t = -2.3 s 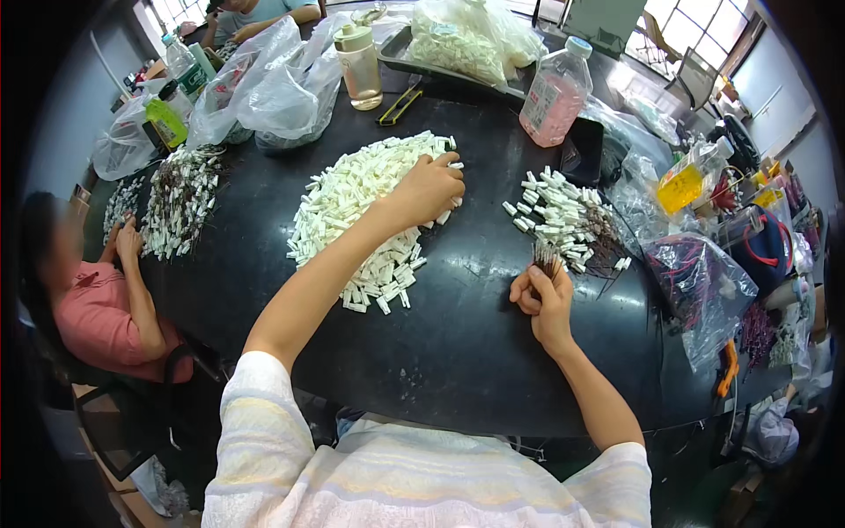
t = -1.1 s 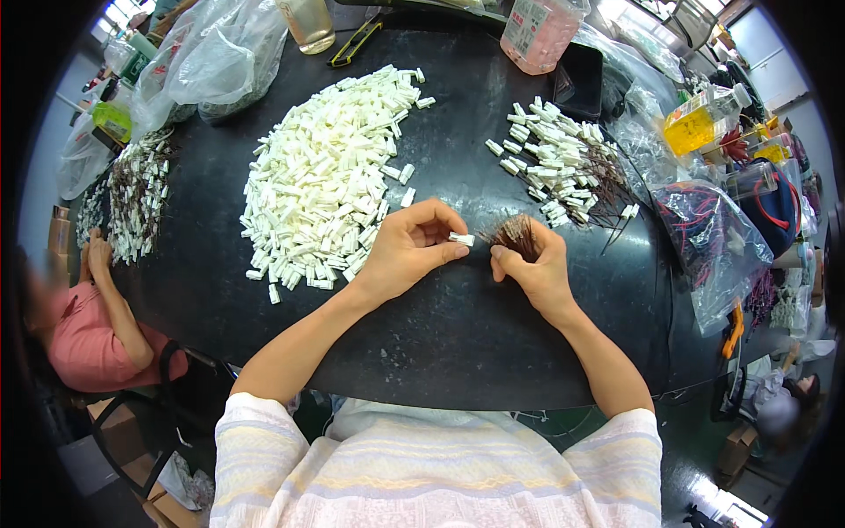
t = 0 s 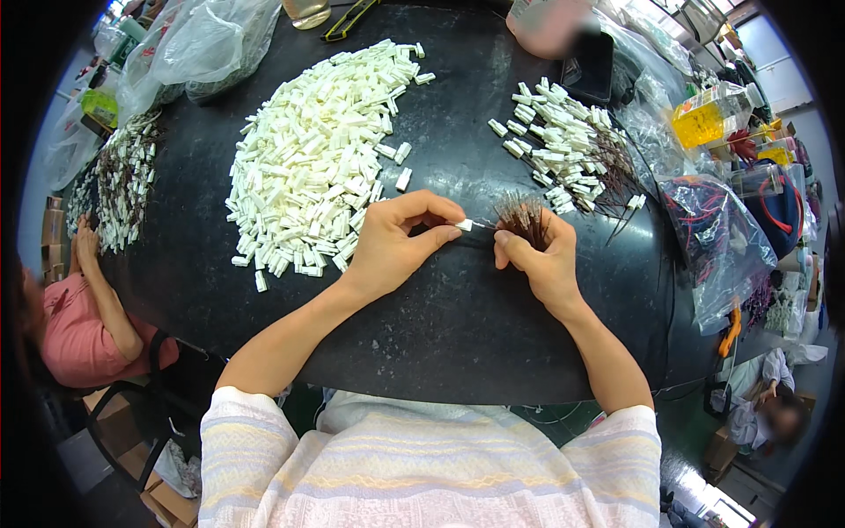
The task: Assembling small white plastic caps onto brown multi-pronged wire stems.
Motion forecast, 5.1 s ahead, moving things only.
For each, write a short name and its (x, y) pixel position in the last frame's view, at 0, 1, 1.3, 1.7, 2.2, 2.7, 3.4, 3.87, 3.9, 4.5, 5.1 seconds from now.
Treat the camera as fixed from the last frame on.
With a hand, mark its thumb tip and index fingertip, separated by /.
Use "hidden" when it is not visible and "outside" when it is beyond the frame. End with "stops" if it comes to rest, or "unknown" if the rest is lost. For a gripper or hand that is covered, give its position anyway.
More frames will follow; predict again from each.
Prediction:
bundle of brown wires: (524, 223) (626, 187) (610, 198) (595, 202) (607, 200) (608, 205) (574, 223) (521, 219) (524, 220) (528, 232) (522, 232)
white plastic cap: hidden hidden hidden hidden hidden hidden (408, 178) (431, 196) (433, 198) (462, 222) (475, 229)
left hand: (454, 232)/(459, 218) (562, 134)/(570, 118) (583, 180)/(585, 173) (579, 179)/(572, 174) (583, 175)/(576, 176) (576, 191)/(568, 188) (530, 261)/(541, 254) (416, 189)/(412, 180) (417, 189)/(415, 179) (453, 221)/(459, 213) (462, 221)/(463, 215)
right hand: (500, 234)/(502, 234) (614, 197)/(590, 197) (594, 208)/(583, 204) (576, 216)/(571, 210) (589, 200)/(578, 202) (604, 183)/(584, 191) (576, 191)/(558, 194) (502, 219)/(494, 221) (500, 220)/(493, 222) (497, 241)/(500, 243) (488, 240)/(492, 240)

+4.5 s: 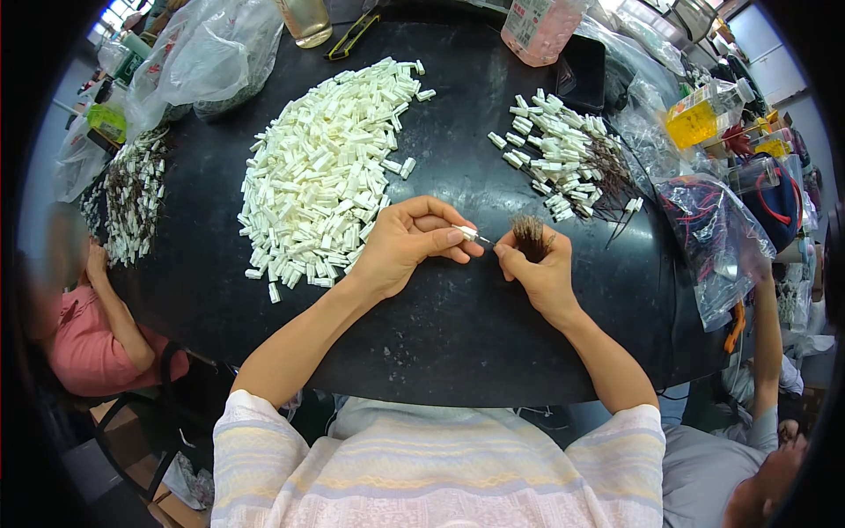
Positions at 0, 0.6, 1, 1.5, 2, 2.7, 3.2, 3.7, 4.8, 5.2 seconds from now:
bundle of brown wires: (529, 239) (524, 239) (517, 230) (526, 236) (522, 237) (514, 235) stops
white plastic cap: (466, 232) (479, 238) (482, 229) (470, 248) (466, 257) (462, 242) hidden hidden hidden hidden
white plastic cap: (408, 166) (408, 166) (433, 184) (457, 230) (469, 243) (470, 231) hidden hidden hidden hidden
left hand: (458, 232)/(463, 224) (466, 231)/(466, 226) (426, 185)/(423, 171) (457, 239)/(458, 224) (455, 250)/(463, 237) (387, 165)/(398, 152) (459, 242)/(464, 226) (467, 257)/(468, 240) (387, 144)/(396, 138) (444, 230)/(456, 227)
right hand: (500, 249)/(503, 251) (492, 248)/(495, 248) (505, 236)/(500, 245) (498, 245)/(502, 247) (499, 248)/(501, 250) (497, 245)/(498, 241) (493, 249)/(491, 243) stops

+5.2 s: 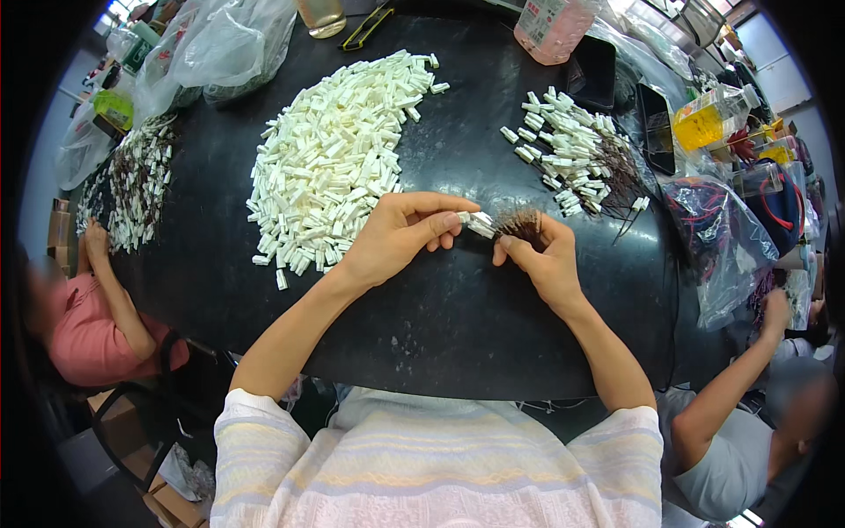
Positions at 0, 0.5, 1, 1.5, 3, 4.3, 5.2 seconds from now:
white plastic cap: (463, 218) (468, 235) (476, 246) (479, 240) (464, 234) hidden hidden
left hand: (457, 221)/(468, 219) (459, 235)/(463, 230) (468, 248)/(473, 240) (473, 238)/(475, 232) (389, 167)/(396, 156) (471, 220)/(463, 228) (479, 223)/(481, 220)

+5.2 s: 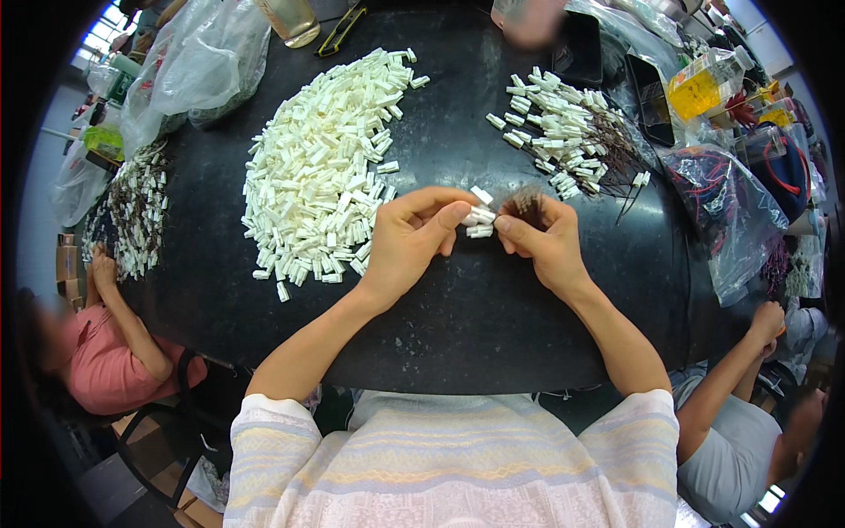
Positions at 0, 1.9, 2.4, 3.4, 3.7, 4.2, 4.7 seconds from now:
bundle of brown wires: (526, 211) (647, 74) (528, 205) (512, 221) (510, 218) stops
white plastic cap: hidden hidden (448, 207) (454, 231) stops
left hand: (472, 216)/(474, 213) (373, 152)/(378, 141) (444, 218)/(448, 203) (446, 238)/(455, 223) (440, 230)/(444, 210) (398, 200)/(398, 190) (425, 219)/(428, 208)
right hand: (500, 221)/(502, 222) (637, 79)/(635, 79) (495, 213)/(495, 216) (481, 232)/(485, 234) (482, 231)/(485, 229) (485, 218)/(490, 218) (484, 227)/(489, 223)

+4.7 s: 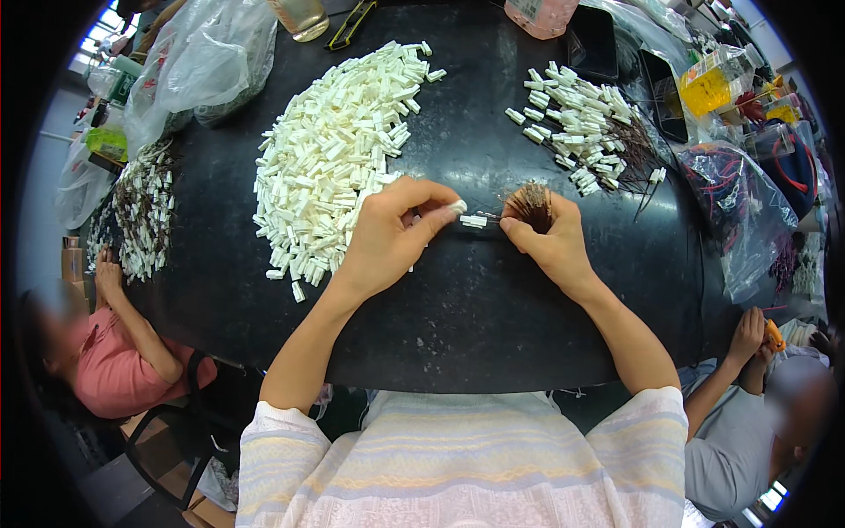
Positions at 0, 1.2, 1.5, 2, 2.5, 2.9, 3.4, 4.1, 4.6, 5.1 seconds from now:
bundle of brown wires: (532, 209) (532, 204) (536, 207) (526, 210) (516, 213) (521, 213) (517, 220) (531, 204) (521, 216) (522, 220)
white plastic cap: (457, 207) (479, 212) (482, 210) hidden hidden hidden hidden hidden hidden hidden
white plastic cap: hidden (440, 237) (452, 227) (449, 218) (455, 218) (466, 227) (478, 234) (469, 216) hidden hidden
white plastic cap: hidden hidden hidden hidden hidden hidden hidden (443, 237) (460, 223) (477, 233)
left hand: (444, 215)/(446, 204) (444, 246)/(437, 227) (442, 237)/(433, 228) (443, 227)/(444, 216) (441, 226)/(440, 218) (453, 233)/(451, 228) (464, 235)/(467, 233) (439, 247)/(436, 234) (450, 235)/(450, 217) (468, 239)/(471, 229)
right hand: (505, 224)/(509, 219) (511, 214)/(514, 214) (508, 215)/(511, 213) (500, 222)/(506, 222) (495, 224)/(505, 225) (499, 224)/(504, 222) (496, 232)/(502, 232) (503, 216)/(506, 216) (496, 231)/(499, 225) (496, 235)/(493, 226)

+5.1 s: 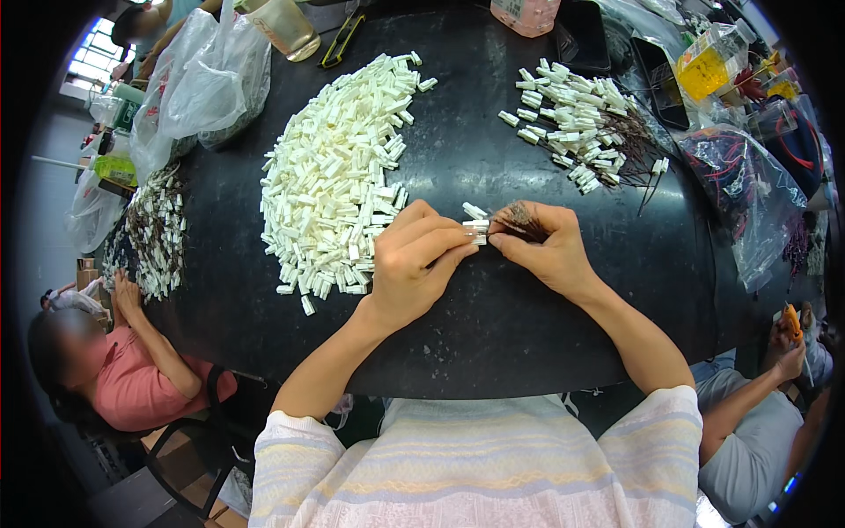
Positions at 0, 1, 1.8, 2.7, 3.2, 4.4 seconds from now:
white plastic cap: hidden (446, 226) (451, 233) (466, 235) (470, 230) (460, 234)
left hand: (469, 246)/(470, 235) (436, 238)/(437, 222) (440, 239)/(443, 225) (458, 239)/(460, 228) (461, 237)/(460, 225) (427, 204)/(430, 187)

